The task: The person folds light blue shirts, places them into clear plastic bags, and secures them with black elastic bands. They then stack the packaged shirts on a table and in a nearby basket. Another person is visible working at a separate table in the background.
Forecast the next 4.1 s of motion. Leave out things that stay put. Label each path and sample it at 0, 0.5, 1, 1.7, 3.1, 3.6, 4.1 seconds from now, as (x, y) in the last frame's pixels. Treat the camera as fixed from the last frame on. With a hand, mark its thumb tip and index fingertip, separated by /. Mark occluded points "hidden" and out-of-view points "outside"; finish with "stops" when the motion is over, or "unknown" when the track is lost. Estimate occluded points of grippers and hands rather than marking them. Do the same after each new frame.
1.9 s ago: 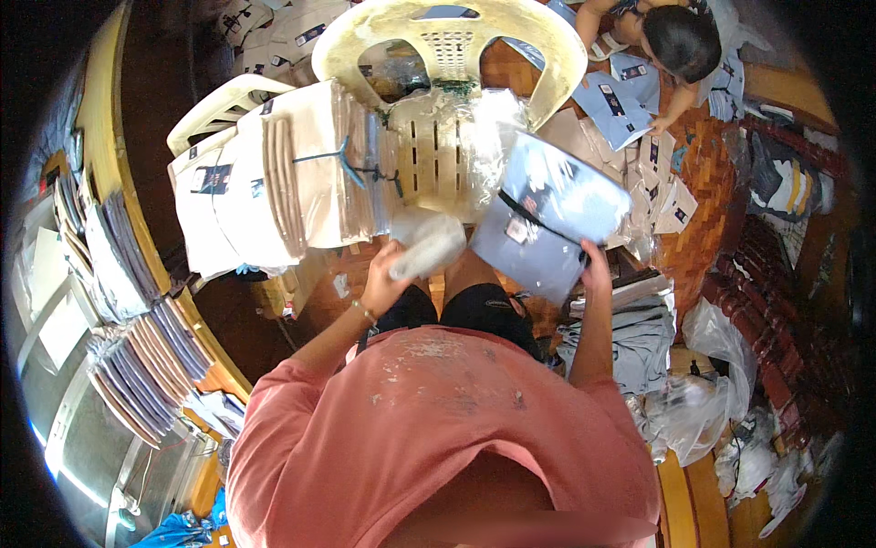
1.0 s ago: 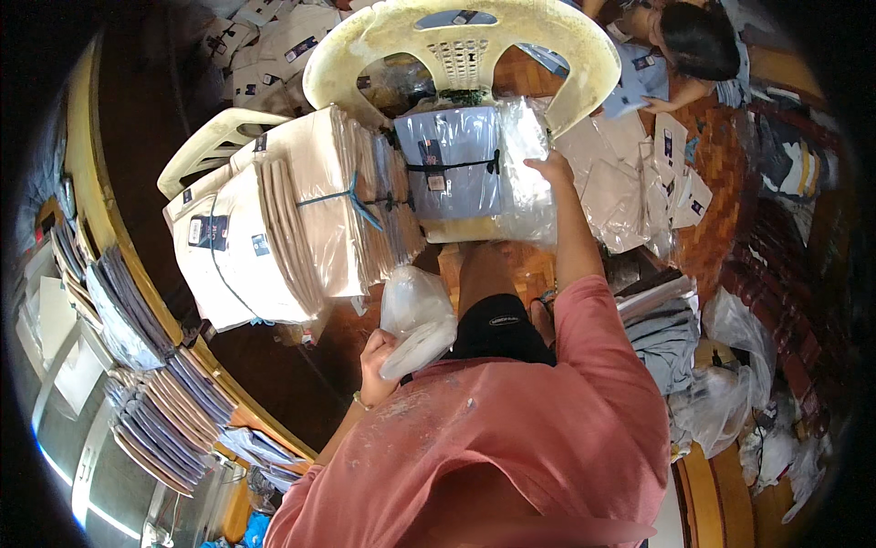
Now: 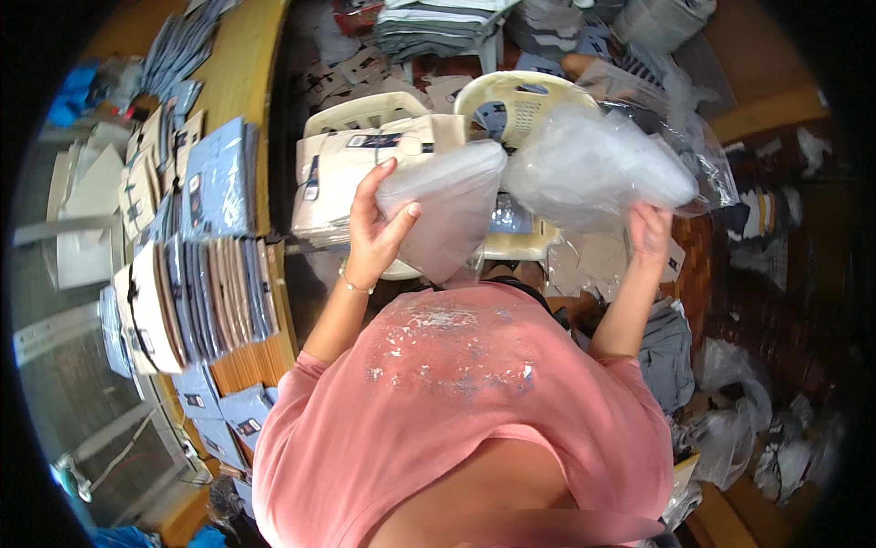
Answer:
small folded pack of clear plastic bags: (441, 205) (404, 268) (483, 314) (600, 325) (480, 527) (382, 520) outside
large pack of clear plastic bags: (609, 164) (552, 259) (613, 370) (656, 432) outside outside outside
left hand: (418, 206)/(385, 163) (388, 259)/(375, 253) (491, 318)/(473, 305) (661, 315)/(648, 327) outside outside outside
right hand: (629, 199)/(645, 167) (607, 228)/(598, 223) (654, 321)/(645, 315) (660, 367)/(685, 369) outside (349, 505)/(367, 501) outside

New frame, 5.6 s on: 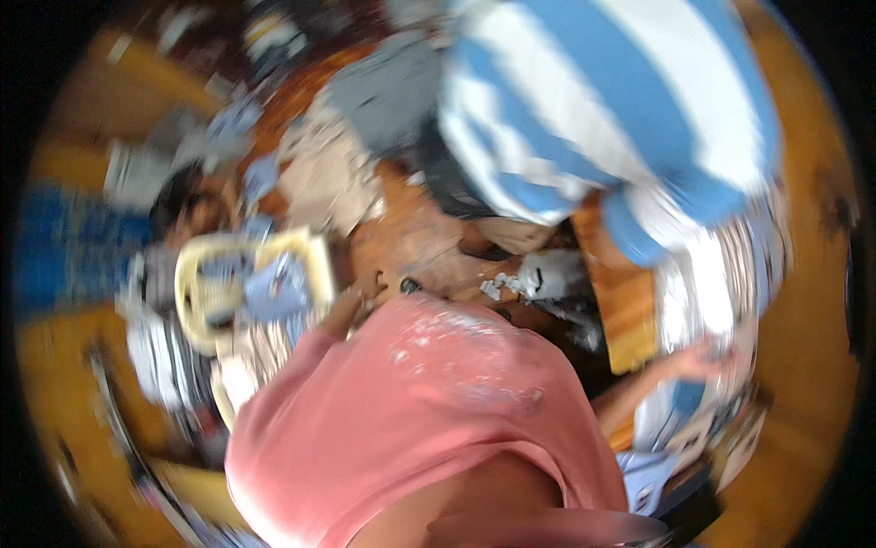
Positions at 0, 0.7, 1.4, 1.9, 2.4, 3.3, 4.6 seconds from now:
bundle of blue shirts tied with a black band: (281, 301) hidden hidden hidden (290, 261) (231, 277) (266, 291)
bagged light blue shirt: (278, 288) (278, 288) (278, 288) (282, 295) (282, 265) hidden (282, 286)
left hand: (387, 287)/(381, 271) (344, 293)/(340, 290) (309, 316)/(310, 322) (320, 287)/(322, 291) (287, 279)/(296, 292) (241, 293)/(249, 302) (287, 281)/(282, 300)
right hand: (712, 330)/(735, 353) (351, 239)/(354, 236) (312, 211)/(316, 208) (290, 282)/(289, 272) (286, 241)/(302, 242) (216, 231)/(236, 247) (284, 262)/(294, 261)

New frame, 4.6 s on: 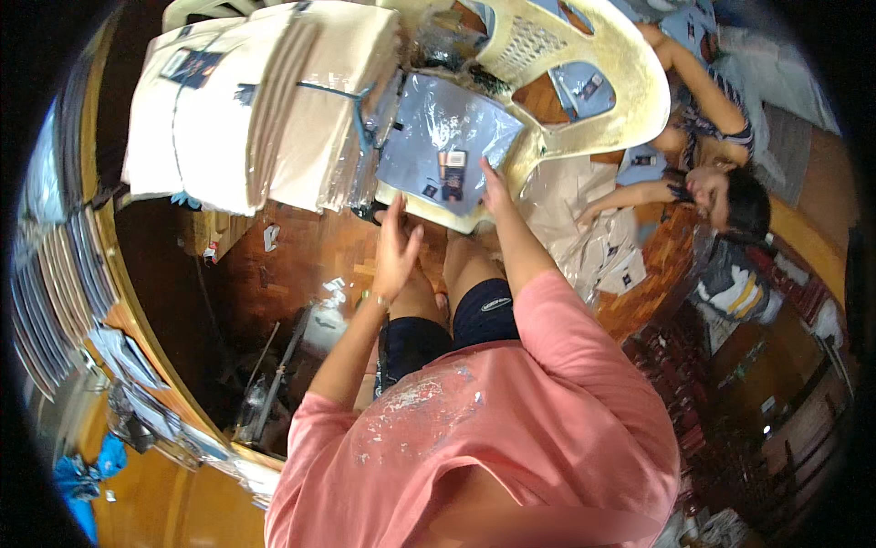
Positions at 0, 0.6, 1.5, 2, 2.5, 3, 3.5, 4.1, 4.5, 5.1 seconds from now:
bagged light blue shirt: (449, 144) (440, 154) (148, 426) (130, 367) (128, 369) (132, 363) (140, 363) (103, 325) (100, 339) (101, 346)
folded light blue shirt with navy and orange tags: hidden hidden hidden (170, 368) (157, 365) (157, 365) (138, 356) (139, 362) (134, 380) (147, 359)
single clear plastic shirt bag: hidden hidden hidden (170, 368) (157, 365) (157, 365) (138, 356) (141, 357) (136, 377) (155, 342)
left hand: (417, 230)/(397, 196) (384, 306)/(371, 291) (168, 414)/(160, 394) (169, 406)/(171, 399) (187, 389)/(174, 386) (171, 393)/(161, 391) (163, 368)/(149, 363) (138, 384)/(137, 378) (154, 407)/(141, 400) (138, 331)/(127, 321)
right hand: (486, 160)/(481, 161) (482, 159)/(478, 152) (115, 409)/(105, 384) (147, 355)/(137, 357) (153, 364)/(143, 362) (135, 346)/(124, 341) (114, 313)/(116, 306) (127, 321)/(117, 317) (100, 319)/(94, 317) (140, 350)/(139, 351)

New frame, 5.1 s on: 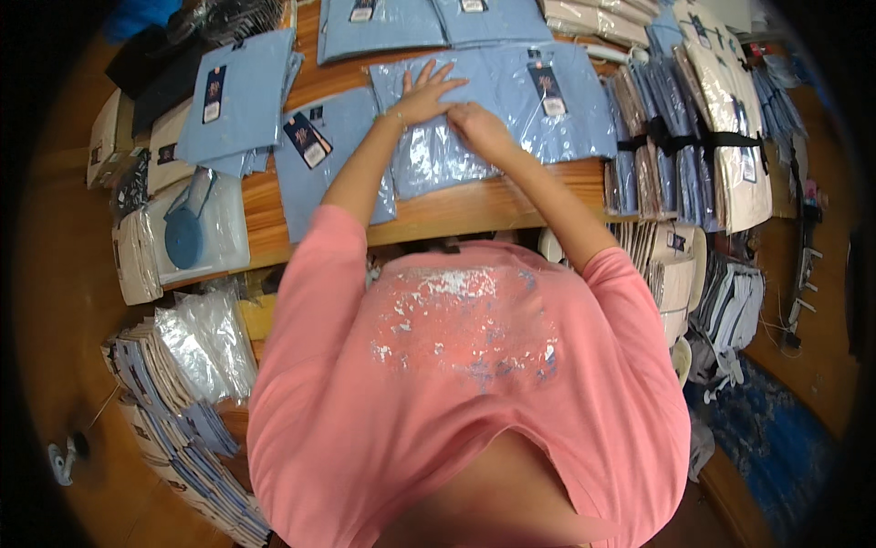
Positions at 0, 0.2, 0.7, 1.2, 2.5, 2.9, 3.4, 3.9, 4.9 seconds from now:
folded light blue shirt with navy and orange tags: (438, 126) (438, 126) (438, 126) (438, 126) (453, 145) (456, 148) (470, 141) stops
single clear plastic shirt bag: (441, 137) (445, 143) (451, 172) (452, 164) (448, 144) (459, 128) (440, 153) (552, 193) (614, 237)
left hand: (460, 107)/(468, 85) (466, 108)/(471, 85) (459, 92)/(466, 72) (462, 204)/(461, 196) (369, 208)/(367, 195) (386, 203)/(392, 189) (479, 183)/(425, 129) (546, 188)/(534, 143) (642, 227)/(659, 254)
right hand: (460, 127)/(452, 118) (470, 164)/(461, 158) (490, 259)/(487, 256) (507, 175)/(514, 158) (506, 86)/(511, 85) (513, 50)/(517, 54) (496, 180)/(477, 169) (583, 214)/(582, 191) (603, 285)/(603, 272)

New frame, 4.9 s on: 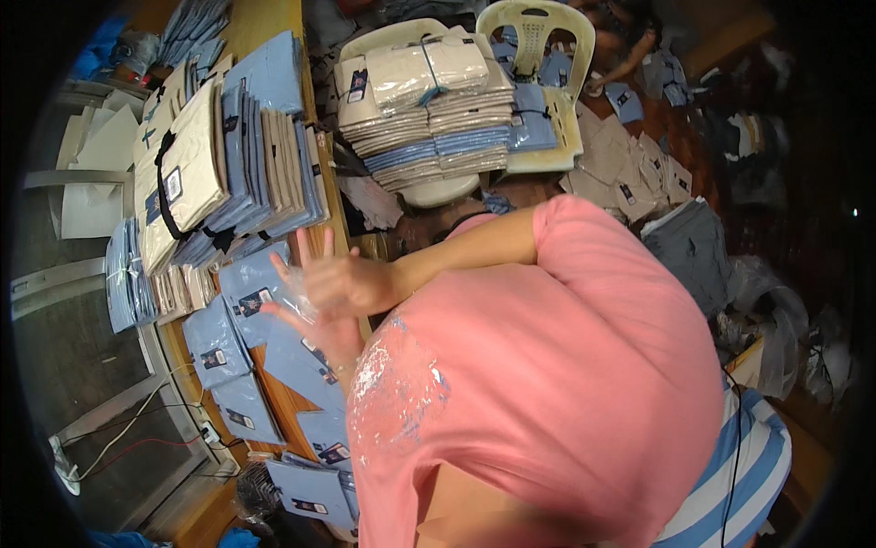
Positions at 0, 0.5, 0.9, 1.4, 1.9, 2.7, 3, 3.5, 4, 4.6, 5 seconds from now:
bagged light blue shirt: (260, 290) (260, 290) (260, 290) (260, 290) (260, 290) (260, 290) (260, 290) (260, 290) (264, 296) (191, 370) (221, 379)
folded light blue shirt with navy and orange tags: (304, 363) (304, 363) (304, 363) (304, 363) (304, 363) (304, 363) (322, 361) (317, 357) (310, 350) stops
bagged light blue shirt: (328, 438) (328, 438) (328, 438) (328, 438) (328, 438) (328, 438) (328, 438) (328, 438) (352, 449) (360, 459) (375, 433)
single clear plastic shirt bag: (301, 290) (343, 264) (376, 244) (802, 244) hidden hidden hidden hidden hidden hidden hidden
left hand: (269, 297)/(289, 243) (305, 297)/(313, 275) (355, 220)/(378, 207) (415, 194)/(449, 192) (413, 274)/(403, 252) (352, 401)/(341, 401) (368, 410)/(351, 406) (361, 398)/(353, 399) (360, 406)/(335, 409) (352, 423)/(337, 439) (389, 466)/(388, 481)
right hand: (322, 329)/(324, 309) (341, 348)/(311, 345) (408, 272)/(382, 282) (770, 221)/(792, 263) (478, 233)/(478, 221) (337, 316)/(340, 309) (320, 328)/(315, 321) (339, 331)/(315, 322) (297, 274)/(286, 254) (204, 319)/(193, 302) (257, 356)/(251, 337)

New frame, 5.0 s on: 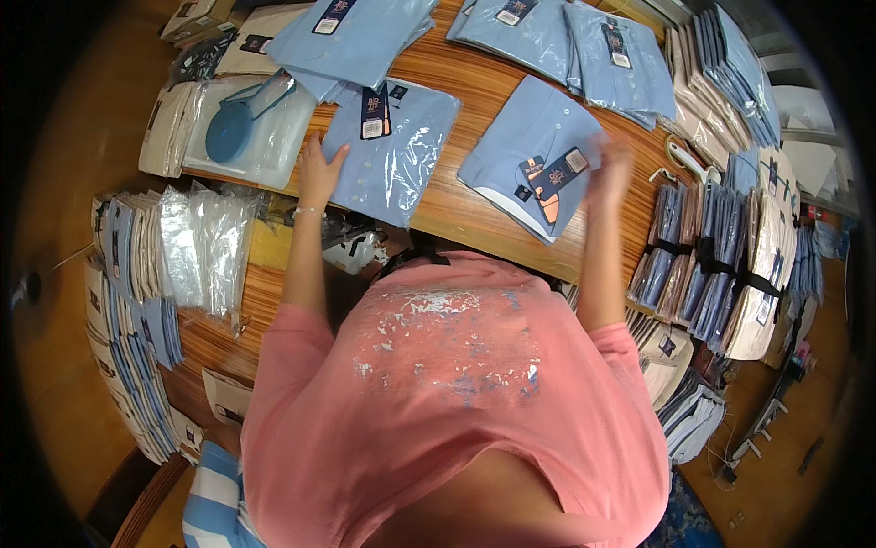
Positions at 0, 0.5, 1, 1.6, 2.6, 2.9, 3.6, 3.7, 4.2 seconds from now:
bagged light blue shirt: (390, 148) (430, 119) (514, 46) (514, 46) (514, 46) (514, 46) (514, 46) hidden hidden
navy and orange hang tags: (552, 179) (554, 175) (552, 178) (555, 172) (537, 148) (540, 144) (585, 153) (573, 147) (573, 147)
left hand: (343, 149)/(320, 134) (419, 150)/(419, 111) (509, 113)/(515, 89) (465, 188)/(468, 175) (523, 169)/(522, 157) (534, 171)/(533, 156) (507, 178)/(507, 160) (489, 157)/(487, 137) (464, 188)/(468, 170)
right hand: (597, 135)/(608, 133) (557, 197)/(554, 187) (576, 239)/(584, 223) (555, 236)/(569, 209) (566, 225)/(576, 212) (550, 169)/(555, 159) (586, 146)/(596, 139) (592, 147)/(604, 142) (553, 236)/(563, 214)

